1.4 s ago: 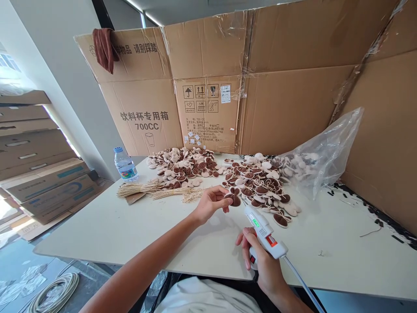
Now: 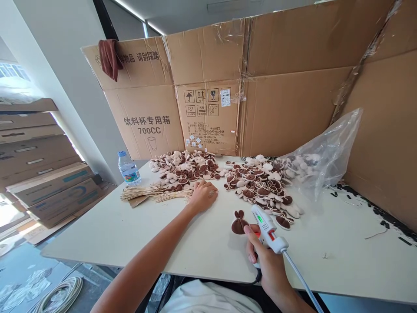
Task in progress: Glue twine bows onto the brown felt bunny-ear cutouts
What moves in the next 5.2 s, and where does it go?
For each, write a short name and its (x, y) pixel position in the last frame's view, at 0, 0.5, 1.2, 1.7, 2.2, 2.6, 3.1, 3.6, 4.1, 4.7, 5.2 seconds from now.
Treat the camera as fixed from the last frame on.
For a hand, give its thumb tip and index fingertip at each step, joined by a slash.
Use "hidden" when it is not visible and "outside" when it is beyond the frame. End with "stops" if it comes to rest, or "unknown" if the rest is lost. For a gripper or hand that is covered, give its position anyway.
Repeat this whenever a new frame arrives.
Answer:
twine bow: hidden (224, 192) (238, 215) (240, 217) stops
left hand: (216, 193)/(218, 192) (225, 196)/(225, 194) (235, 215)/(236, 212) (239, 217)/(239, 215) (240, 217)/(240, 216) (241, 217)/(240, 216) (236, 213)/(241, 210) (240, 217)/(237, 221) (239, 219)/(237, 222) (239, 217)/(238, 219) (238, 219)/(237, 222)

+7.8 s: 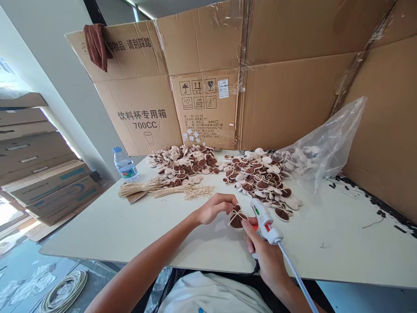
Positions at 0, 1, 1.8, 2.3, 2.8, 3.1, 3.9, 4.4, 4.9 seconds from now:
white hot glue gun: (265, 221) (265, 221) (266, 221) (271, 223) (275, 226) (275, 226) (268, 223) (263, 222) (261, 221)
brown felt bunny cutout: (237, 217) (237, 218) (238, 217) (239, 216) (242, 200) (257, 168) hidden hidden hidden
twine bow: (237, 213) (238, 214) (237, 213) (238, 211) (240, 196) hidden hidden hidden hidden
brown felt bunny cutout: hidden hidden hidden hidden hidden hidden hidden (210, 178) (223, 199)
left hand: (233, 208)/(237, 214) (237, 215)/(236, 214) (233, 212)/(235, 210) (241, 214)/(237, 211) (244, 199)/(237, 199) (261, 168)/(251, 165) (199, 180)/(195, 178) (210, 184)/(211, 180) (223, 196)/(221, 195)
right hand: (244, 219)/(244, 224) (247, 216)/(246, 222) (245, 217)/(243, 223) (252, 218)/(248, 224) (259, 220)/(248, 228) (259, 219)/(249, 228) (253, 220)/(246, 229) (251, 217)/(242, 227) (250, 218)/(239, 229)

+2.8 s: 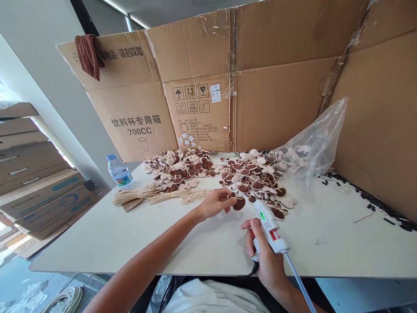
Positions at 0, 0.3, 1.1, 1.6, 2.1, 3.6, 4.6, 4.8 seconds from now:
white hot glue gun: (270, 226) (270, 226) (264, 223) (258, 222) (256, 222) (258, 226) stops
brown felt bunny cutout: (238, 202) (251, 169) hidden hidden hidden hidden hidden hidden
brown felt bunny cutout: hidden hidden hidden (206, 181) (220, 201) (233, 199) stops
left hand: (239, 201)/(233, 201) (255, 169)/(246, 167) (195, 184)/(191, 182) (206, 187)/(207, 183) (219, 199)/(218, 198) (239, 206)/(231, 203) stops
right hand: (255, 220)/(245, 229) (254, 220)/(245, 229) (249, 221)/(243, 231) (247, 219)/(238, 229) (245, 219)/(235, 231) (242, 222)/(246, 248) (243, 223)/(250, 247) (243, 224)/(251, 248)

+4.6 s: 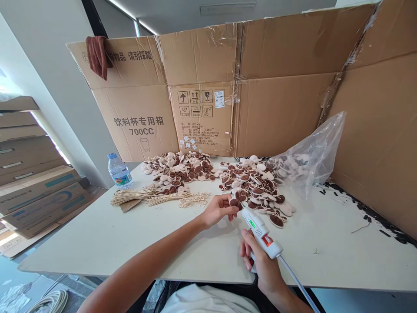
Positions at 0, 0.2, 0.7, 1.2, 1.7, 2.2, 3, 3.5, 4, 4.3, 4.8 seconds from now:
white hot glue gun: (260, 232) (261, 232) (261, 232) (261, 232) (261, 233) (261, 233) (272, 232) (271, 229) (266, 229) stops
brown felt bunny cutout: (235, 204) (235, 204) (236, 204) (236, 204) (236, 203) (235, 204) (240, 213) (240, 219) (235, 226) stops
twine bow: hidden hidden hidden hidden hidden hidden hidden hidden hidden (208, 199) (221, 202)
left hand: (241, 210)/(234, 210) (241, 211)/(235, 210) (241, 211)/(235, 211) (241, 210)/(235, 210) (241, 210)/(235, 210) (241, 210)/(236, 210) (243, 218)/(237, 218) (243, 235)/(241, 230) (206, 206)/(207, 205) (204, 205)/(205, 204) (220, 205)/(219, 205)
right hand: (244, 229)/(250, 254) (244, 229)/(251, 255) (243, 229)/(250, 257) (243, 230)/(251, 258) (242, 230)/(251, 259) (242, 230)/(251, 257) (251, 224)/(245, 224) (247, 225)/(246, 224) (243, 226)/(243, 231) stops

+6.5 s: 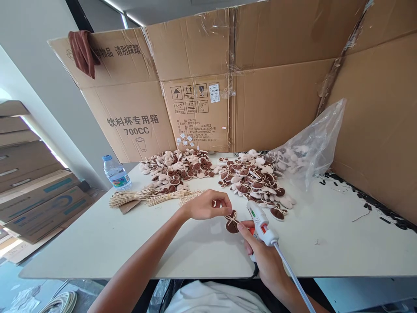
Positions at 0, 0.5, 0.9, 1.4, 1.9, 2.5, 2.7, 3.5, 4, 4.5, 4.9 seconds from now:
left hand: (231, 211)/(231, 212) (235, 219)/(231, 225) (234, 221)/(229, 224) (233, 224)/(233, 223) (235, 223)/(231, 226) (230, 226)/(233, 227) stops

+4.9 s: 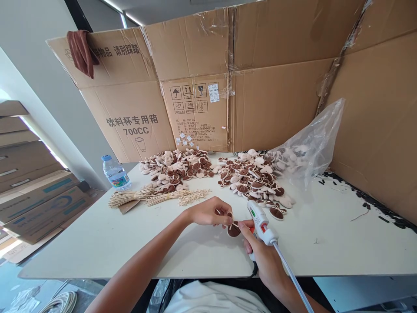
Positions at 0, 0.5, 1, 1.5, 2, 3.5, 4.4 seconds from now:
white hot glue gun: (261, 223) (265, 224) (268, 227) (263, 224) (263, 224) (257, 223) (256, 223)
brown felt bunny cutout: (233, 227) (226, 224) (226, 216) (225, 209) (225, 203) (230, 223) (229, 222)
twine bow: (232, 223) (223, 221) (223, 213) (223, 207) (223, 201) (228, 218) (227, 218)
left hand: (231, 224)/(230, 228) (223, 224)/(225, 226) (235, 180)/(234, 181) (237, 163)/(233, 166) (229, 197)/(226, 199) (230, 214)/(229, 209) (228, 209)/(228, 213)
right hand: (241, 221)/(240, 228) (247, 220)/(241, 226) (257, 221)/(239, 224) (251, 219)/(236, 227) (251, 217)/(238, 227) (244, 217)/(235, 225) (244, 217)/(233, 220)

